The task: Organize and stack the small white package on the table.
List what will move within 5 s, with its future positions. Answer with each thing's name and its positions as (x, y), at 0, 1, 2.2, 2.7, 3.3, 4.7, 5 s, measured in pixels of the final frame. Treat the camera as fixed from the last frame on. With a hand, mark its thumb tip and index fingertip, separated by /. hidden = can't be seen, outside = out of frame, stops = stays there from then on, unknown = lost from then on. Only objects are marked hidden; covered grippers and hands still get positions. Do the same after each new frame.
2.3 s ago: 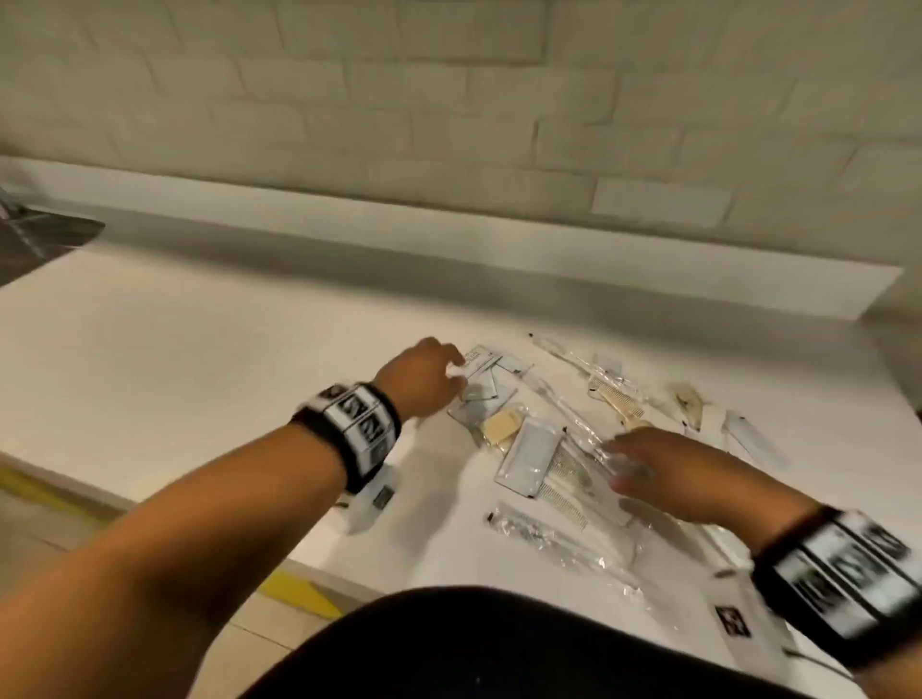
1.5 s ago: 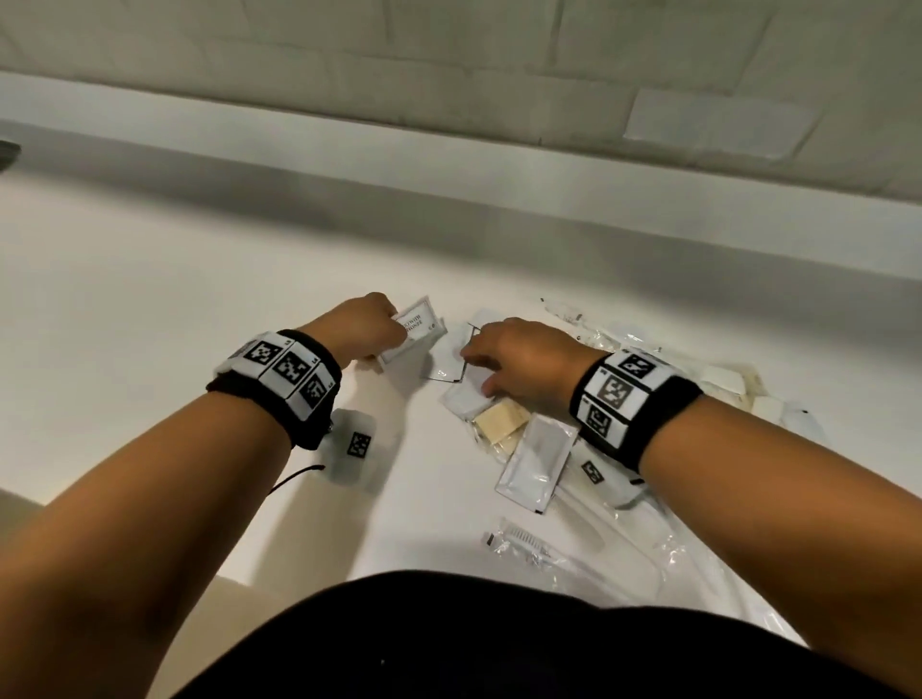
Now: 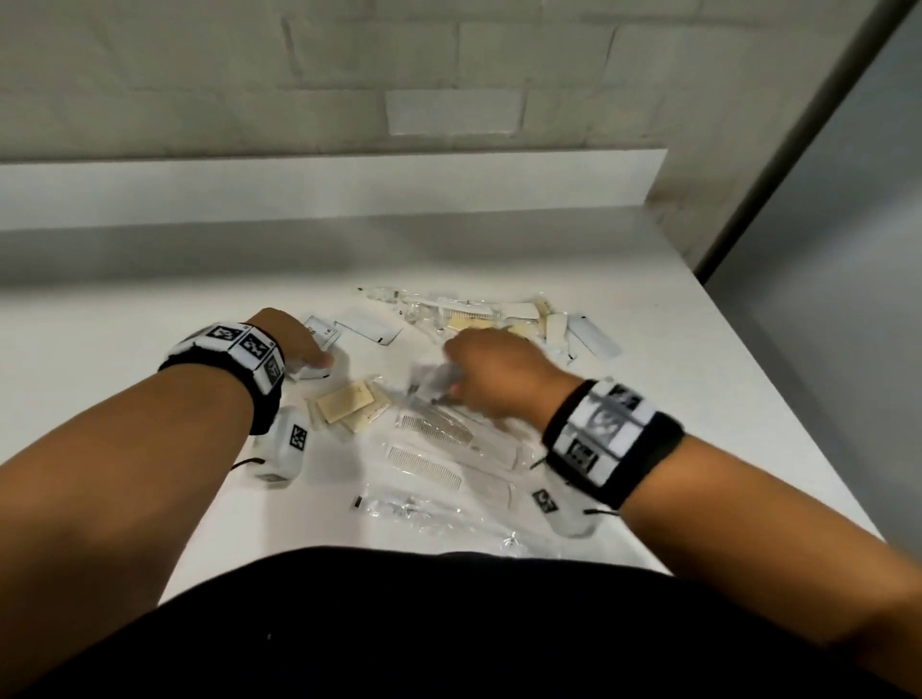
stack of white printed sachets: (317, 340) (358, 374) (263, 330) (232, 318) (253, 293) (210, 297) (258, 297)
left hand: (331, 366)/(301, 358) (373, 347)/(385, 344) (233, 301)/(309, 310) (249, 331)/(275, 312) (261, 299)/(281, 290) (217, 299)/(248, 294) (246, 299)/(269, 300)
right hand: (444, 385)/(450, 377) (573, 304)/(573, 279) (266, 409)/(292, 341) (310, 340)/(312, 319) (314, 315)/(334, 305) (322, 327)/(316, 311) (268, 311)/(260, 279)

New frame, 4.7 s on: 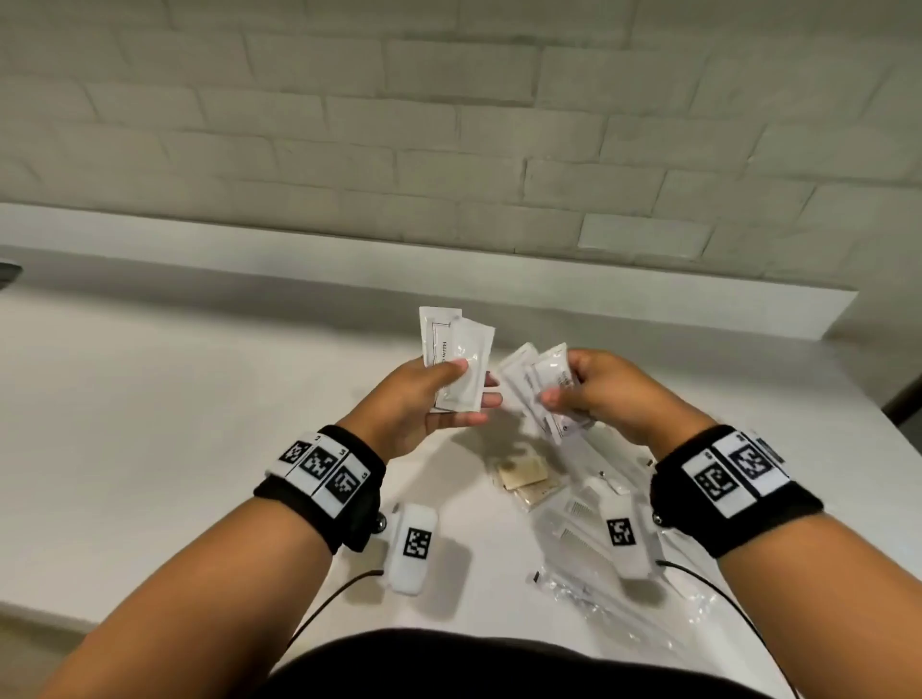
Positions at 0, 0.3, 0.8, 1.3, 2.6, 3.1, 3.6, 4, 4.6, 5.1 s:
stack of white printed sachets: (458, 357) (498, 364) (459, 355) (515, 373) (578, 369) (517, 375) (487, 392) (491, 393) (479, 372) (472, 374)
left hand: (466, 360)/(484, 361) (488, 364)/(501, 368) (475, 370)/(474, 346) (487, 369)/(502, 354) (473, 390)/(478, 378) (462, 316)/(495, 333) (512, 379)/(524, 366) (507, 338)/(526, 349) (495, 347)/(498, 312) (477, 341)/(481, 318)
right hand: (539, 400)/(535, 385) (507, 378)/(503, 351) (552, 424)/(529, 415) (519, 384)/(525, 352) (564, 375)/(558, 349) (501, 378)/(506, 346) (480, 476)/(482, 308) (483, 458)/(484, 301) (488, 371)/(498, 382) (486, 371)/(473, 380)

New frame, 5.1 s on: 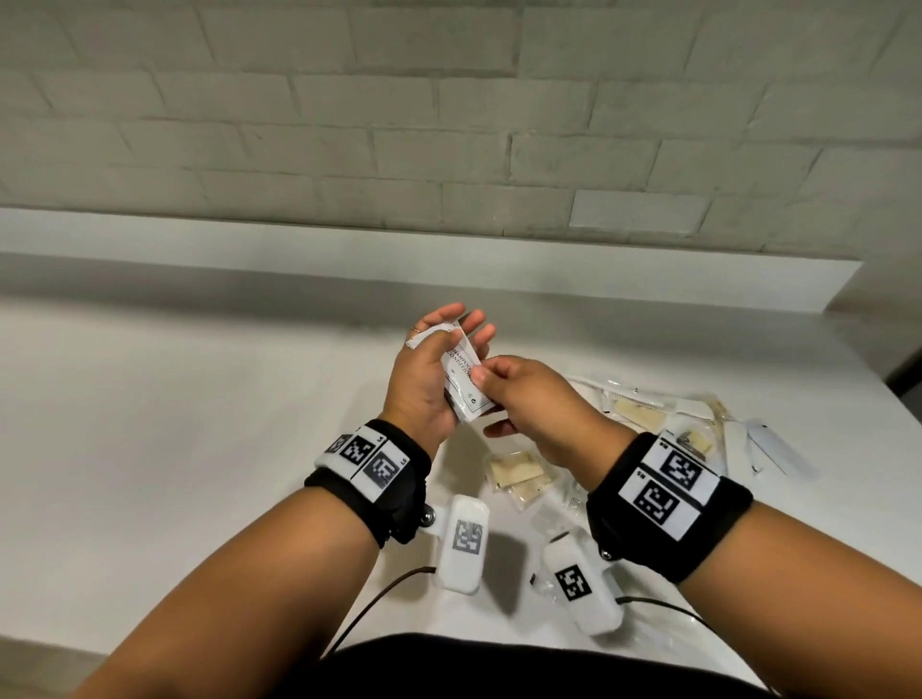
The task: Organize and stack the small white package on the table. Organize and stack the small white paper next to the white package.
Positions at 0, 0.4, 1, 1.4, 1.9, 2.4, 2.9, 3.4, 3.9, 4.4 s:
stack of white printed sachets: (460, 370) (480, 357) (464, 376) (474, 329) (483, 296) (491, 291) (481, 289) stops
bunch of small white paper packets: hidden hidden (536, 394) (536, 394) (536, 394) (536, 394) (558, 407) (570, 427) (560, 454) (623, 471)
clear-wrapped combs and toothbrushes: (611, 535) (611, 535) (611, 535) (611, 535) (611, 535) (611, 535) (611, 535) (611, 535) (611, 535) (589, 579)
left hand: (463, 337)/(466, 312) (466, 324)/(461, 325) (446, 388)/(446, 362) (458, 332)/(454, 311) (461, 303)/(461, 288) (489, 302)/(482, 287) (543, 420)/(545, 398) (562, 442)/(558, 427) (546, 458)/(534, 452) (619, 480)/(599, 482)
right hand: (473, 369)/(460, 379) (484, 350)/(482, 342) (480, 396)/(481, 358) (496, 332)/(500, 313) (502, 298)/(489, 275) (512, 290)/(519, 280) (640, 387)/(640, 382) (660, 493)/(624, 472) (709, 477)/(709, 485) (762, 483)/(746, 483)

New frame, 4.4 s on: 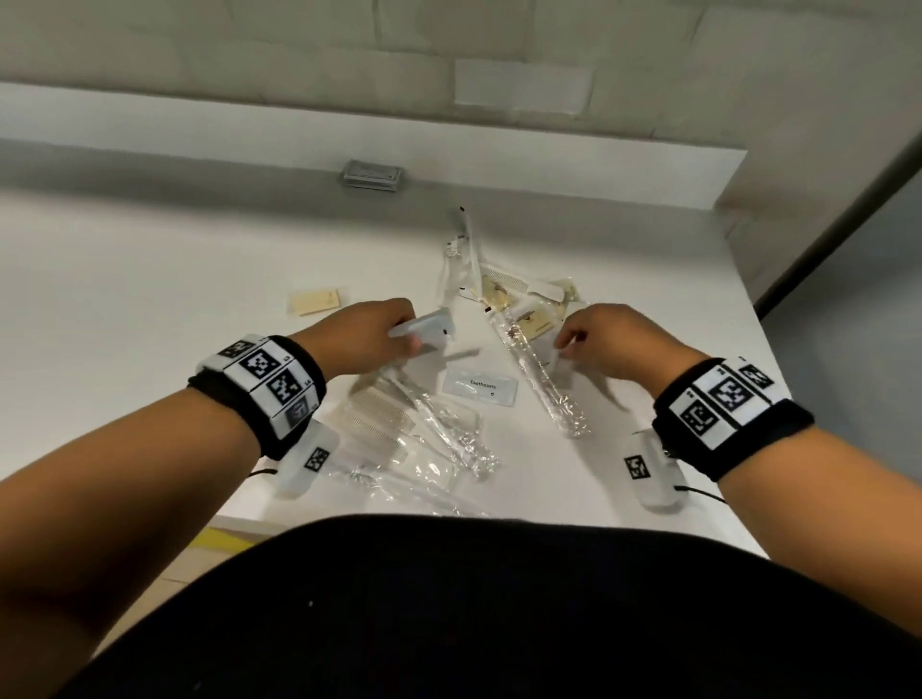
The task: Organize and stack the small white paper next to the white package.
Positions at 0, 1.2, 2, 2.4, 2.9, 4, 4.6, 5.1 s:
bunch of small white paper packets: (424, 329) hidden hidden (504, 256) (399, 248) (343, 263) (355, 242) (317, 223)
left hand: (426, 339)/(409, 341) (550, 325)/(538, 328) (563, 353)/(550, 332) (506, 256)/(501, 259) (412, 245)/(409, 252) (364, 253)/(380, 253) (376, 241)/(384, 240) (360, 230)/(344, 222)
right hand: (568, 348)/(558, 349) (604, 351)/(623, 335) (592, 346)/(618, 335) (625, 301)/(626, 296) (526, 301)/(505, 299) (445, 267)/(448, 259) (407, 244)/(412, 230) (449, 255)/(443, 254)

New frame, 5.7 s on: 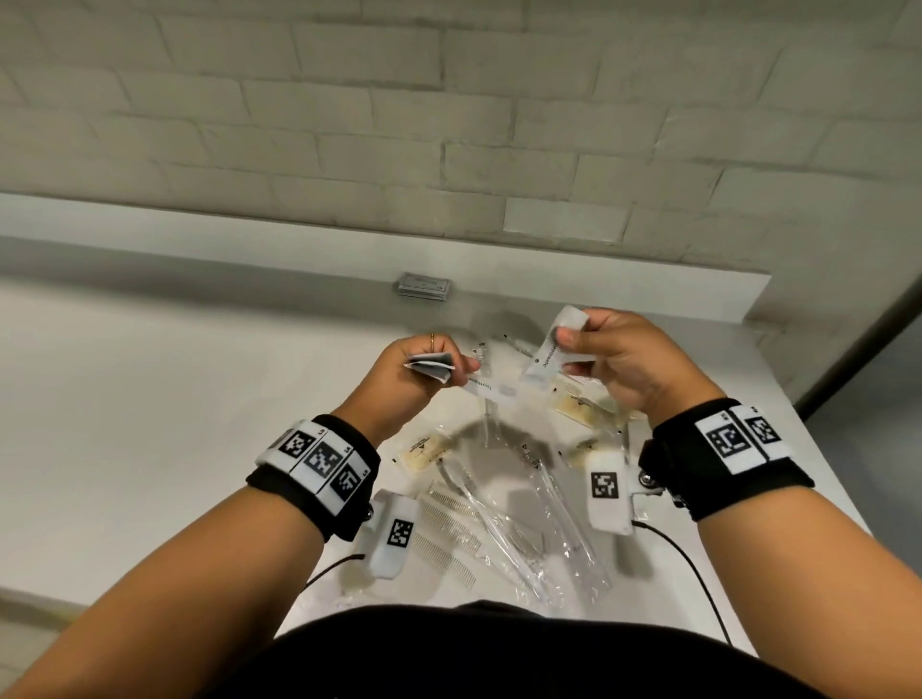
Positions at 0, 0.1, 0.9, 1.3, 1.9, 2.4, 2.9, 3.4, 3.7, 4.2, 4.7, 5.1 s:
bunch of small white paper packets: (432, 366) (432, 363) (443, 363) (478, 364) (443, 369) (440, 379) (464, 375) (467, 370) (443, 376) (454, 358) (486, 341) (466, 369)
left hand: (455, 373)/(460, 377) (465, 380)/(463, 379) (463, 371)/(463, 374) (496, 371)/(500, 368) (453, 378)/(455, 368) (460, 374)/(467, 377) (474, 385)/(472, 368) (463, 373)/(466, 363) (447, 365)/(448, 360) (453, 367)/(453, 352) (432, 397)/(430, 386) (448, 362)/(456, 360)
right hand: (554, 340)/(551, 329) (517, 372)/(507, 357) (560, 345)/(563, 350) (504, 351)/(502, 346) (498, 368)/(496, 359) (498, 385)/(474, 372) (469, 376)/(477, 367) (474, 370)/(469, 354) (475, 387)/(460, 366) (467, 345)/(468, 346) (480, 346)/(481, 334) (458, 369)/(460, 334)

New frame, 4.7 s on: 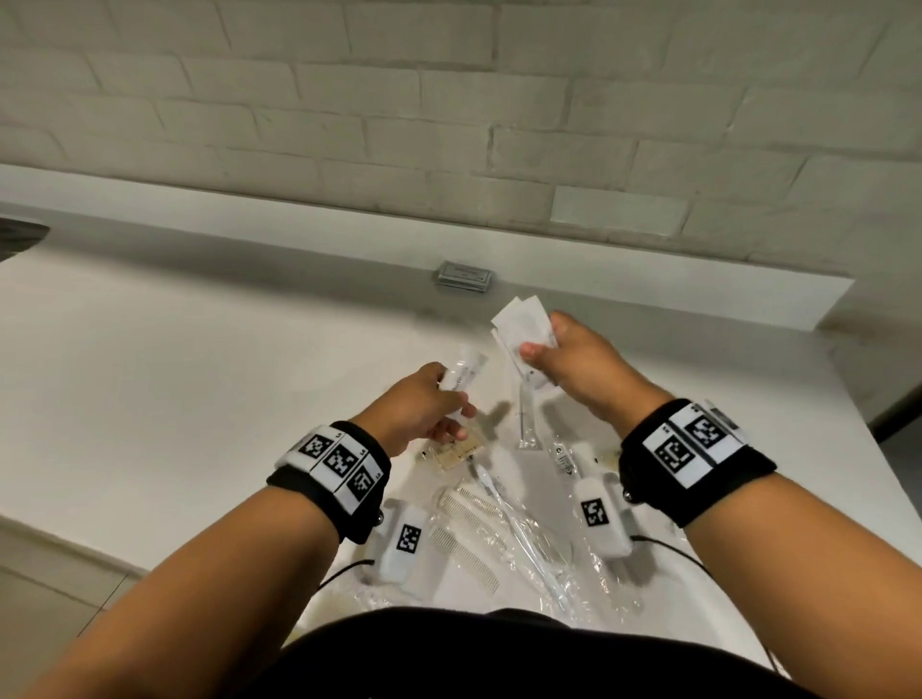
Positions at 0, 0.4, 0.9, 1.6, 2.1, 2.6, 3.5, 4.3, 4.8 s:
bunch of small white paper packets: (524, 339) (502, 367) (474, 377) (473, 368) (451, 350) (468, 362) (455, 292) stops
left hand: (466, 394)/(464, 382) (483, 360)/(492, 358) (496, 370)/(503, 366) (483, 331)/(494, 343) (469, 309)/(490, 320) (457, 378)/(467, 348) (442, 305)/(444, 301) (445, 310)/(448, 292) (445, 314)/(451, 289)
right hand: (518, 344)/(520, 332) (493, 367)/(498, 330) (479, 450)/(474, 314) (462, 420)/(471, 307) (465, 358)/(473, 355) (467, 352)/(473, 353) (460, 312)/(467, 296) (469, 302)/(468, 288) (471, 311)/(471, 286)

